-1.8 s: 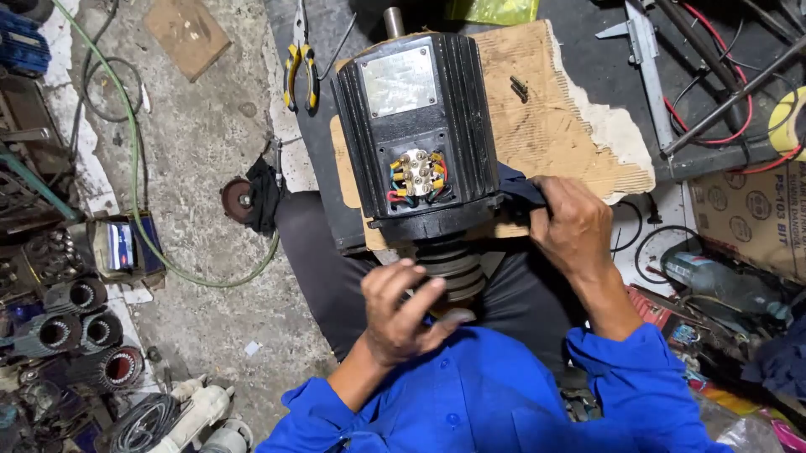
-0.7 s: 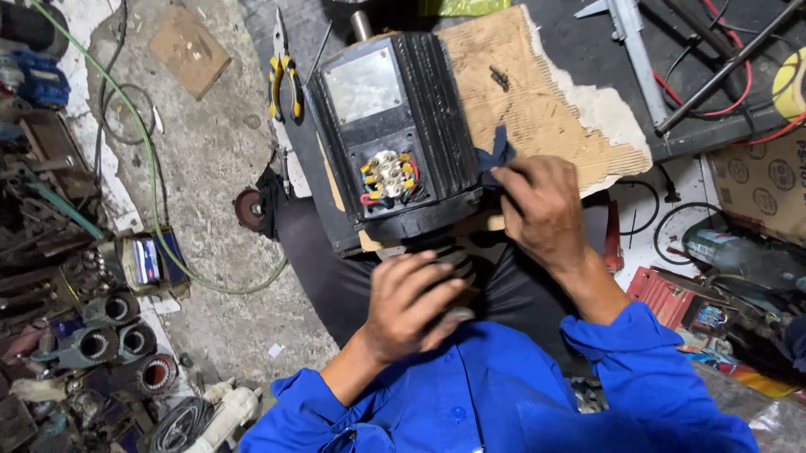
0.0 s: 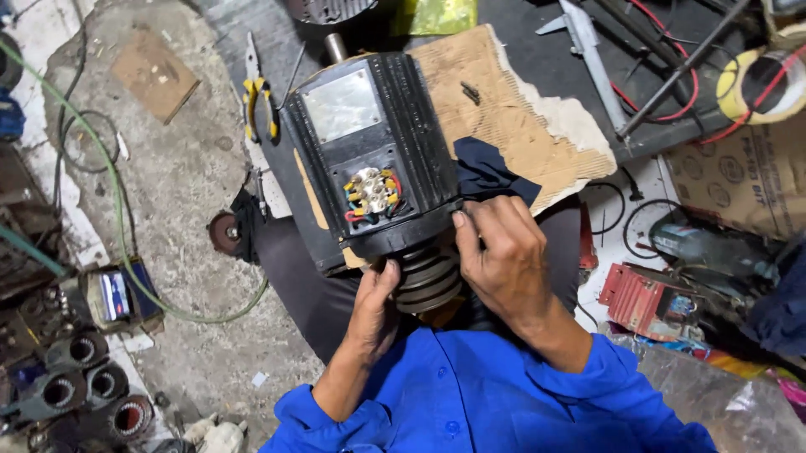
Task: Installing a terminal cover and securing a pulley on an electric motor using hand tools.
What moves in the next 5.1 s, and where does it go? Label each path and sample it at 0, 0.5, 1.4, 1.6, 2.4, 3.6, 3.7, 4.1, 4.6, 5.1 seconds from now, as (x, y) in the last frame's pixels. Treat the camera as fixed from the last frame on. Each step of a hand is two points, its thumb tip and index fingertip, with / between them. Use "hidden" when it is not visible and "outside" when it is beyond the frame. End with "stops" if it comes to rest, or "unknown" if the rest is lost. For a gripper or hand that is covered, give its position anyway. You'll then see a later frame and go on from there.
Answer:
T-handle socket wrench: (649, 38) (649, 38) (578, 194) (527, 271) (505, 300) (534, 287) (528, 282) (540, 271) (538, 263) (662, 237)
left hand: (393, 260)/(406, 243) (391, 268)/(395, 245) (469, 323)/(439, 261) (491, 321)/(469, 251) (491, 320)/(480, 264) (481, 321)/(471, 267) (481, 321)/(469, 265) (479, 321)/(468, 271) (472, 317)/(460, 280) (396, 334)/(382, 316)
right hand: (456, 209)/(461, 212) (506, 168)/(513, 182) (608, 275)/(594, 261) (567, 356)/(543, 338) (541, 387)/(515, 369) (576, 373)/(585, 357) (569, 368)/(578, 346) (591, 356)/(600, 334) (588, 333)/(593, 311) (657, 253)/(670, 234)

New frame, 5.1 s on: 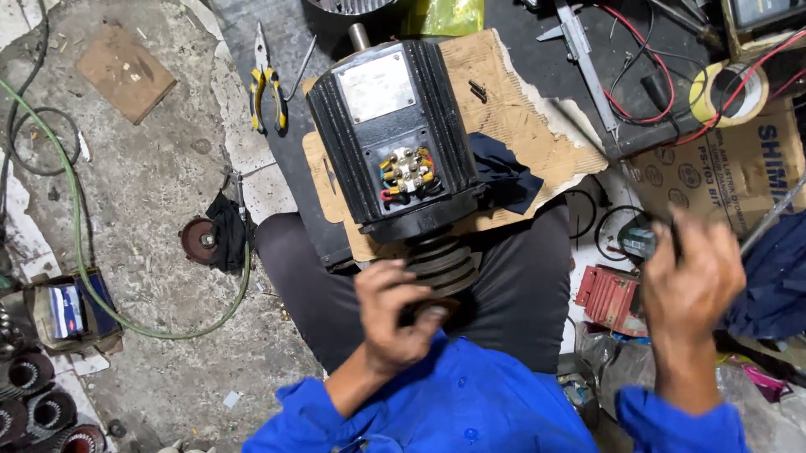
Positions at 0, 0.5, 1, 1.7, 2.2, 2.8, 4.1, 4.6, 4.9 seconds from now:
black electric motor with pulley: (393, 138) (388, 159) (370, 166) (386, 149) (384, 167) (385, 152) (375, 163) (432, 134) (432, 134)
T-handle socket wrench: (661, 214) (510, 64) (536, 65) stops
dark blue rag: (504, 174) (504, 174) (504, 174) (504, 174) (504, 174) (480, 145) (485, 164) (484, 164) (511, 164)
small dark bolt: (479, 94) (479, 94) (479, 94) (479, 94) (478, 117) (476, 113) hidden hidden hidden
left hand: (441, 307)/(426, 290) (404, 279)/(429, 257) (421, 292)/(412, 260) (433, 277)/(437, 241) (404, 281)/(406, 255) (414, 294)/(413, 255) (391, 291)/(401, 284) (539, 261)/(550, 238) (550, 194)/(515, 147)
right hand: (665, 223)/(676, 204) (559, 96)/(560, 71) (508, 167)/(497, 168) (490, 109)/(492, 92) (483, 121)/(489, 111) (500, 124)/(503, 112) (513, 179)/(502, 152) (498, 151)/(509, 158) (615, 85)/(612, 64)

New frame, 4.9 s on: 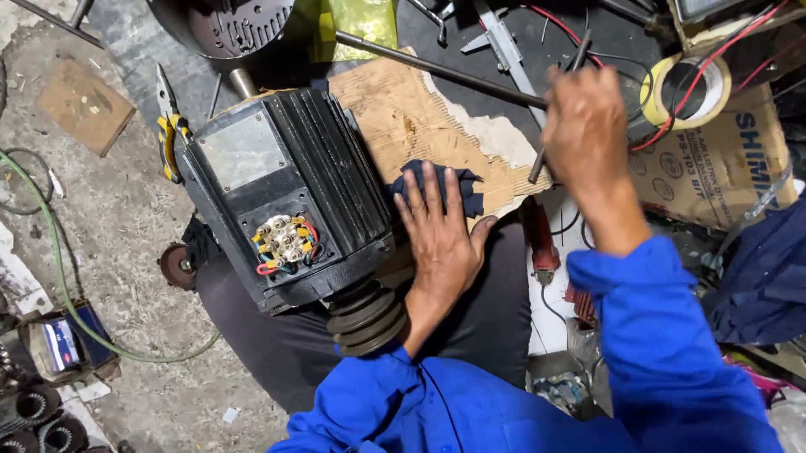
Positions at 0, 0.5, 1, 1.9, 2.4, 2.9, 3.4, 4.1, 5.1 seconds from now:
dark blue rag: (447, 189) (444, 189) (401, 203) (421, 207) (431, 198) (440, 198) (436, 198) (437, 199) (455, 199)
small steel bolt: hidden hidden (566, 162) (526, 194) (514, 198) (482, 207) (458, 200) (453, 166) (516, 205)
left hand: (495, 217)/(450, 171) (454, 192)/(455, 166) (446, 195)/(452, 156) (485, 263)/(448, 223) (506, 245)/(454, 196) (492, 270)/(453, 228) (483, 271)/(454, 233) (485, 270)/(453, 228) (502, 352)/(494, 309)
right hand: (558, 94)/(552, 71) (567, 71)/(565, 59) (568, 174)/(572, 156) (528, 202)/(534, 195) (516, 201)/(521, 193) (488, 207)/(477, 202) (465, 209)/(465, 199) (456, 172)/(453, 168) (526, 218)/(523, 189)

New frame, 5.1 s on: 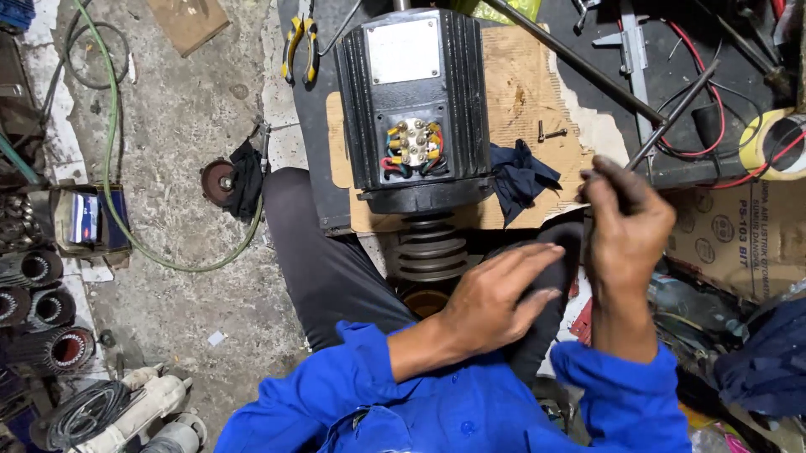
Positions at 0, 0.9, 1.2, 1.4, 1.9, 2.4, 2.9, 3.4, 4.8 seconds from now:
small steel bolt: (588, 174) (365, 221) (355, 203) (354, 200) (355, 195) (355, 191) (365, 192) (370, 191) (372, 192)
left hand: (550, 294)/(556, 250) (366, 225)/(380, 218) (359, 210)/(371, 202) (356, 202)/(367, 197) (357, 201)/(366, 192) (359, 202)/(363, 191) (370, 197)/(360, 191) (377, 199)/(367, 198) (369, 195)/(375, 195)
right hand: (596, 186)/(598, 161) (374, 230)/(359, 233) (345, 207)/(348, 218) (341, 200)/(348, 213) (339, 196)/(345, 210) (351, 191)/(347, 197) (402, 222)/(405, 207) (406, 227)/(403, 215) (409, 223)/(400, 215)

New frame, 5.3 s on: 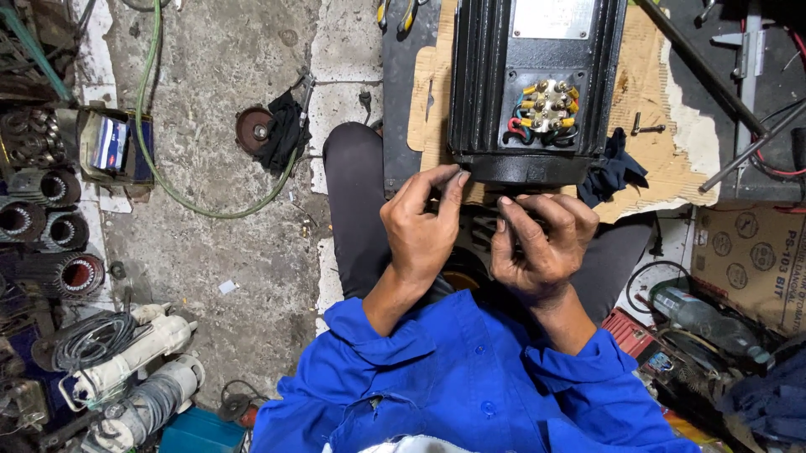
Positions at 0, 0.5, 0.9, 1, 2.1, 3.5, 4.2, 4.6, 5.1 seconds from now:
left hand: (463, 175)/(458, 167) (466, 172)/(442, 171) (464, 176)/(455, 178) (463, 177)/(452, 176) (461, 178)/(450, 180) (459, 179)/(450, 176) stops
right hand: (501, 215)/(500, 202) (504, 213)/(497, 201) (498, 216)/(495, 203) (497, 217)/(494, 203) (496, 217)/(492, 205) (494, 216)/(489, 209) (497, 213)/(493, 203) (496, 214)/(495, 206) (521, 250)/(548, 203)

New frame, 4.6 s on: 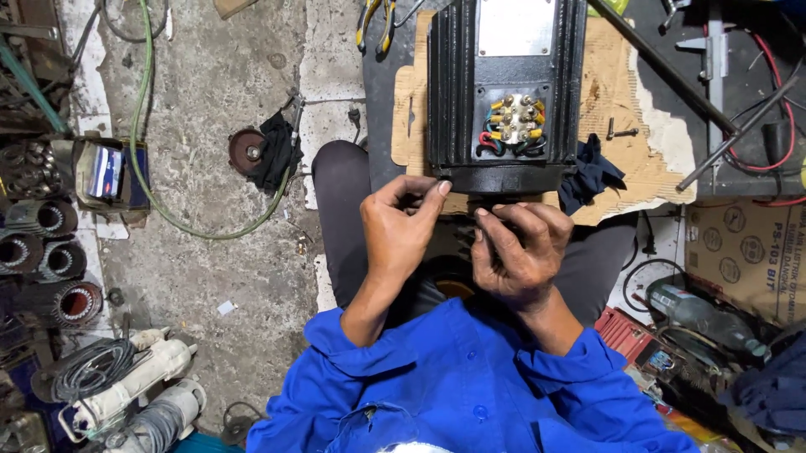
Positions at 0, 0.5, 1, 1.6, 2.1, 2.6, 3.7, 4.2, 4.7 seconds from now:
black electric motor with pulley: (505, 91) (505, 91) (510, 94) (526, 91) (537, 93) (553, 88) stops
T-handle socket wrench: (660, 63) (660, 63) (660, 63) (660, 63) (660, 63) (660, 63) (660, 63) (662, 54) (715, 79)
small steel bolt: (440, 179) (446, 180) (447, 185) (482, 194) (527, 207) (533, 207) (537, 209) hidden hidden
left hand: (444, 188)/(439, 188) (452, 190)/(437, 187) (449, 192)/(438, 190) (481, 204)/(471, 206) (526, 214)/(518, 217) (522, 205)/(519, 207) (522, 213)/(516, 183) (518, 205)/(539, 208) (511, 210)/(525, 212)
right hand: (479, 225)/(478, 217) (505, 259)/(529, 211) (535, 278)/(527, 225) (586, 280)/(587, 210) (658, 256)/(641, 184) (537, 231)/(551, 217) (536, 225)/(552, 215) (748, 128)/(760, 113) (775, 138)/(796, 154)

